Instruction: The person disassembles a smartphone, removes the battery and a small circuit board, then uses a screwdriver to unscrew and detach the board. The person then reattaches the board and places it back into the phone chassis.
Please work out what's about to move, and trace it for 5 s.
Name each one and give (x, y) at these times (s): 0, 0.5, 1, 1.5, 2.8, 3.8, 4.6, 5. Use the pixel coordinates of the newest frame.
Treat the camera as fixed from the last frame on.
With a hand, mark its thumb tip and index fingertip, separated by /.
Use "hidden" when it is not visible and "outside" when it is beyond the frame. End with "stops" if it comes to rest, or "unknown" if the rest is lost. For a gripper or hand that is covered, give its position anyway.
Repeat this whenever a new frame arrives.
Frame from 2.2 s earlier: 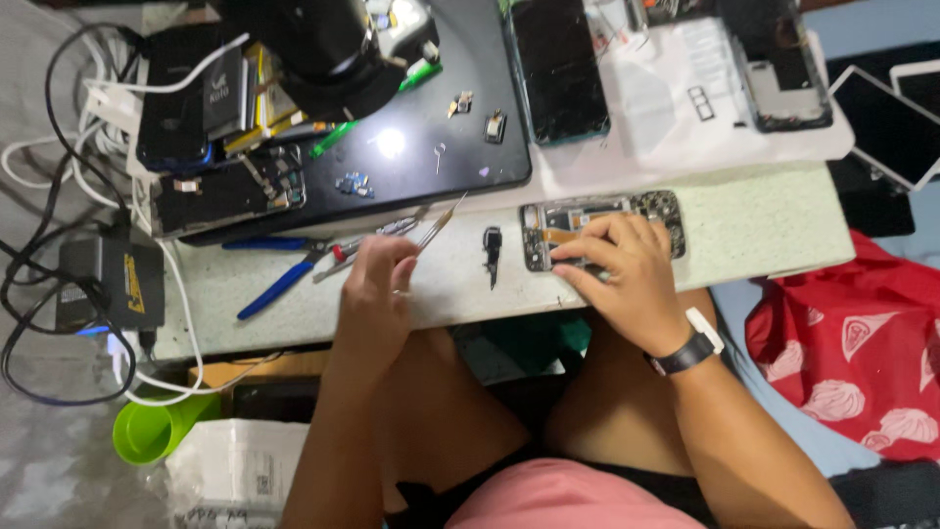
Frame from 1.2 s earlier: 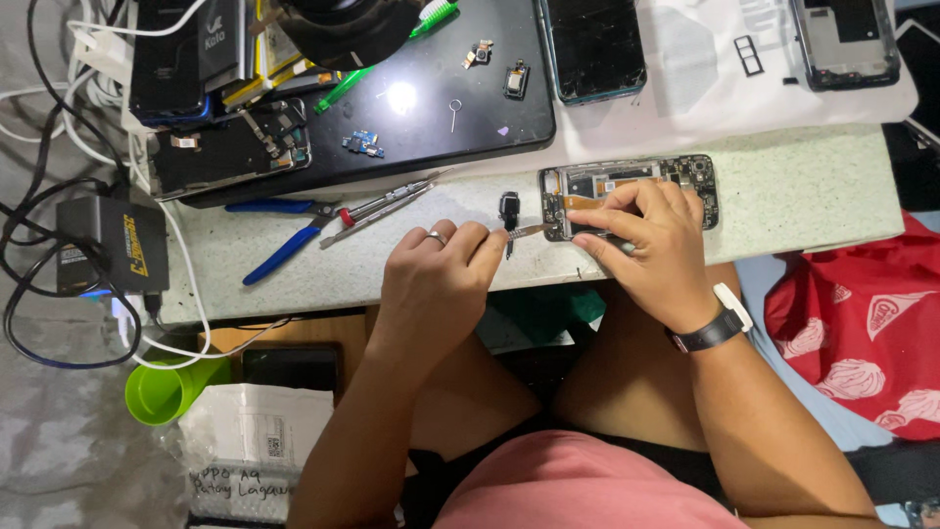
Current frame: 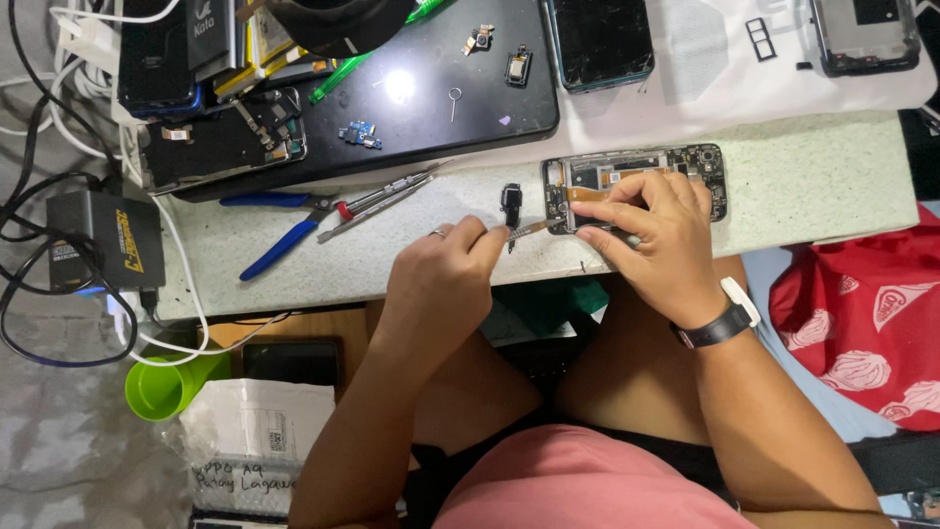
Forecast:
metal craft knife: (514, 234) (514, 235) (510, 226) (511, 215) (530, 233) (534, 236) (522, 229) (498, 230)
left hand: (482, 252)/(501, 232) (483, 254)/(504, 232) (479, 246)/(498, 222) (487, 234)/(492, 212) (512, 276)/(512, 243) (521, 272)/(521, 242) (511, 255)/(513, 239) (492, 238)/(493, 216)
right hand: (581, 235)/(579, 208) (575, 239)/(578, 209) (576, 220)/(587, 220) (576, 217)/(589, 218) (570, 224)/(578, 216) (571, 223)/(581, 215) (579, 221)/(588, 218) (600, 233)/(609, 233)

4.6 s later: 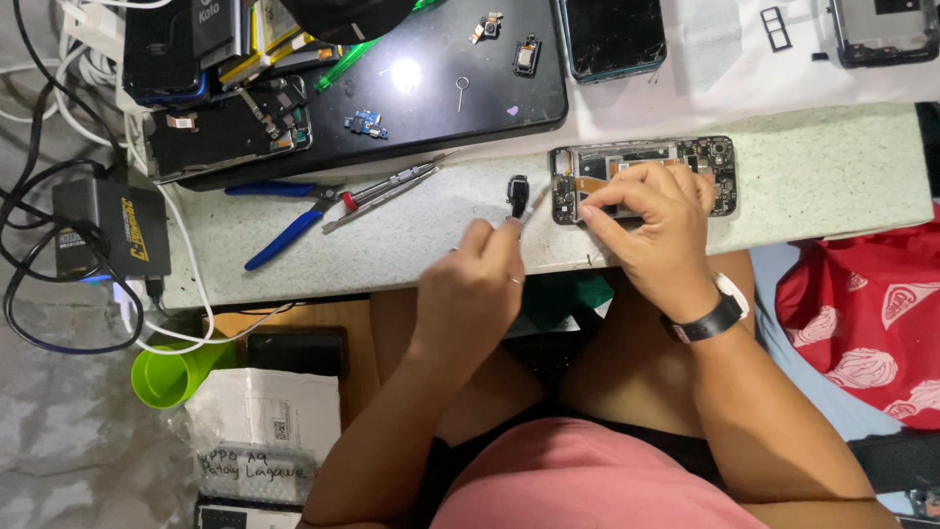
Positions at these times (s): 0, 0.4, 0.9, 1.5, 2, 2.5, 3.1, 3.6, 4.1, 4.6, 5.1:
metal craft knife: (523, 220) (498, 222) (489, 221) (467, 196) (428, 188) stops
opened smartphone chassis: (643, 181) (643, 181) (643, 181) (643, 181) (643, 181) (668, 184) (663, 184) (656, 183) stops
left hand: (512, 247)/(515, 231) (494, 231)/(495, 208) (459, 231)/(482, 216) (445, 205)/(456, 188) (498, 212)/(504, 208) (549, 201)/(548, 184) (561, 198)/(561, 185) (561, 201)/(556, 187) (561, 201)/(558, 185) (543, 193)/(540, 181) (367, 197)/(359, 192)
right hand: (582, 214)/(591, 210) (603, 226)/(612, 226) (595, 232)/(602, 214) (590, 224)/(600, 211) (585, 226)/(600, 225) (600, 223)/(607, 222) (597, 225)/(608, 219) (590, 227)/(582, 181) (589, 226)/(587, 186) stops

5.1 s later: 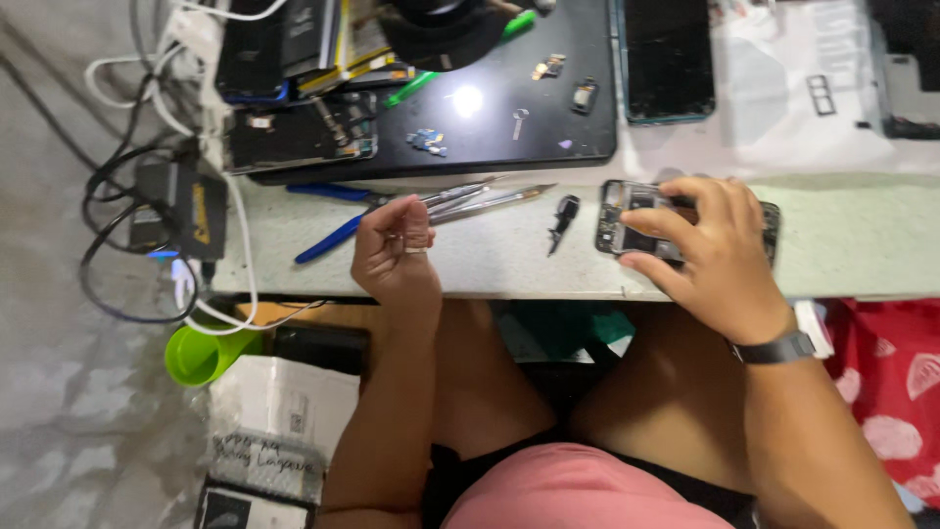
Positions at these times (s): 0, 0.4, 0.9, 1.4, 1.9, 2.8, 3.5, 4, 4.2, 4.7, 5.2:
metal craft knife: (485, 204) (485, 204) (485, 204) (485, 204) (488, 203) (542, 174) (518, 219) (546, 266) (554, 271) (585, 300) (568, 295)
opened smartphone chassis: (687, 226) (687, 226) (687, 226) (687, 226) (693, 219) (690, 240) (674, 241) stops
small black circuit board: (608, 228) (608, 228) (608, 228) (608, 228) (611, 220) (615, 218) (609, 211) stops
left hand: (418, 206)/(411, 201) (459, 203)/(456, 192) (392, 200)/(403, 180) (410, 220)/(423, 206) (411, 217)/(421, 201) (514, 229)/(527, 204) (539, 223)/(536, 216) (573, 258)/(568, 252) (579, 260)/(577, 252) (588, 293)/(589, 291) (585, 276)/(585, 272)

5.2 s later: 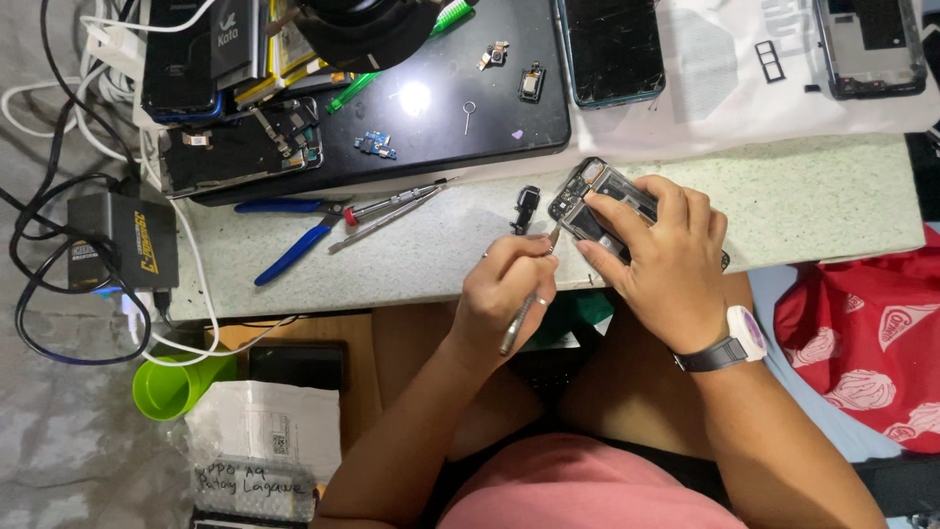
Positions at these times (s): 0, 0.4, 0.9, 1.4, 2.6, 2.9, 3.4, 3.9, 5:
metal craft knife: (529, 294) (550, 300) (545, 301) (544, 300) (562, 294) (559, 293) (563, 283) (578, 282) (571, 282)
left hand: (550, 268)/(549, 264) (559, 292)/(557, 287) (557, 287)/(559, 280) (557, 279)/(558, 282) (578, 266)/(582, 252) (575, 264)/(580, 253) (577, 258)/(581, 246) (590, 268)/(588, 266) (582, 263)/(582, 255)

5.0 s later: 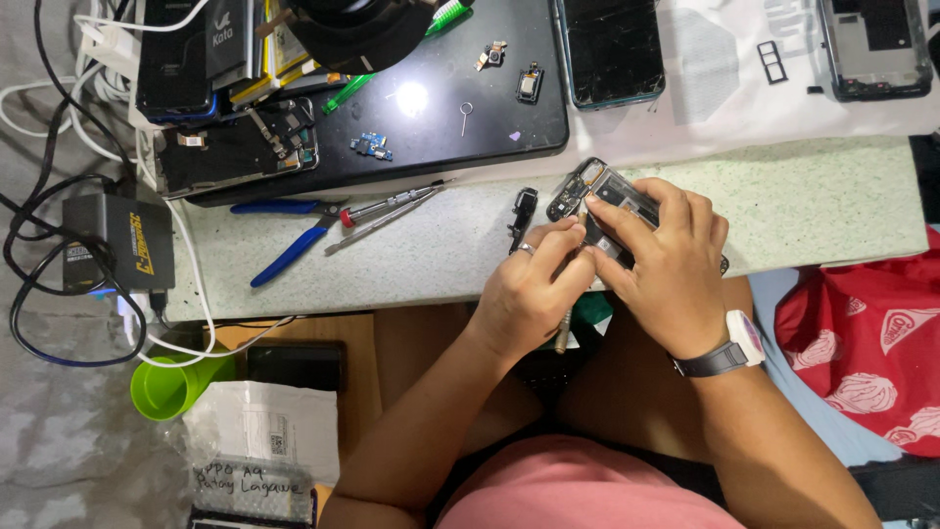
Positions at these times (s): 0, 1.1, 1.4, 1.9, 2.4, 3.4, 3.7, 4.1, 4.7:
metal craft knife: (571, 282) (570, 283) (567, 283) (565, 283) (542, 303) (511, 287) (527, 305) (527, 305) (518, 304)
left hand: (582, 264)/(583, 256) (592, 263)/(583, 266) (589, 266)/(583, 268) (591, 267)/(582, 267) (573, 279)/(571, 276) (538, 242)/(521, 244) (538, 273)/(532, 272) (545, 276)/(539, 276) (542, 271)/(541, 268)

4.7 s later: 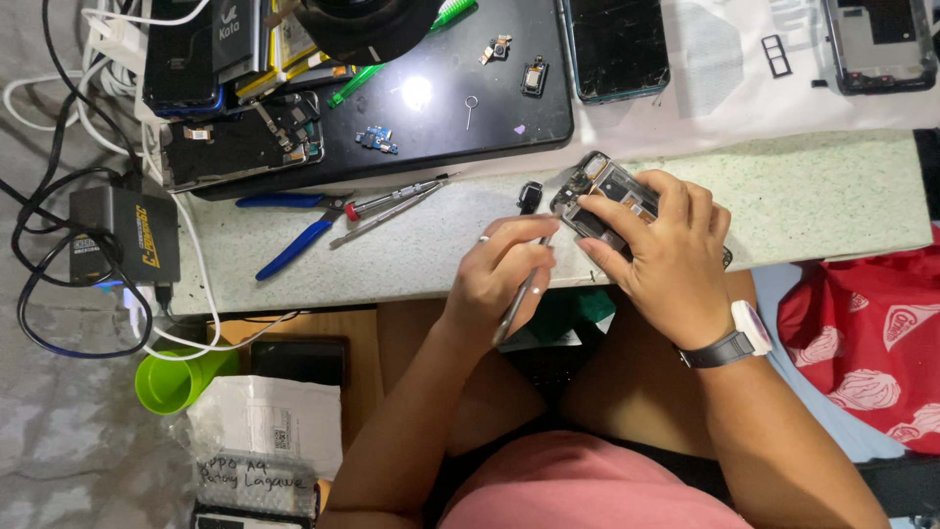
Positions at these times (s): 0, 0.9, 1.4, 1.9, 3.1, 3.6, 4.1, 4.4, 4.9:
metal craft knife: (524, 287) (473, 196) (444, 209) stops
opened smartphone chassis: (640, 219) (640, 219) (640, 219) (640, 219) (653, 226) (705, 184) stops
small black circuit board: (568, 193) (568, 193) (576, 190) (579, 186) (557, 191) (539, 187) (598, 160) (589, 165) (591, 166)
left hand: (546, 264)/(545, 260) (495, 195)/(499, 170) (568, 218)/(557, 202) (567, 207)/(554, 200) (539, 198)/(533, 198) (518, 199)/(508, 202) (552, 187)/(553, 168) (562, 181)/(566, 150) (554, 178)/(549, 168)
right hand: (582, 247)/(587, 202) (588, 248)/(590, 203) (587, 247)/(590, 201) (588, 247)/(592, 201) (603, 252)/(603, 205) (679, 234)/(653, 202) (618, 169)/(598, 162) (615, 171)/(591, 160) (615, 176)/(599, 159)

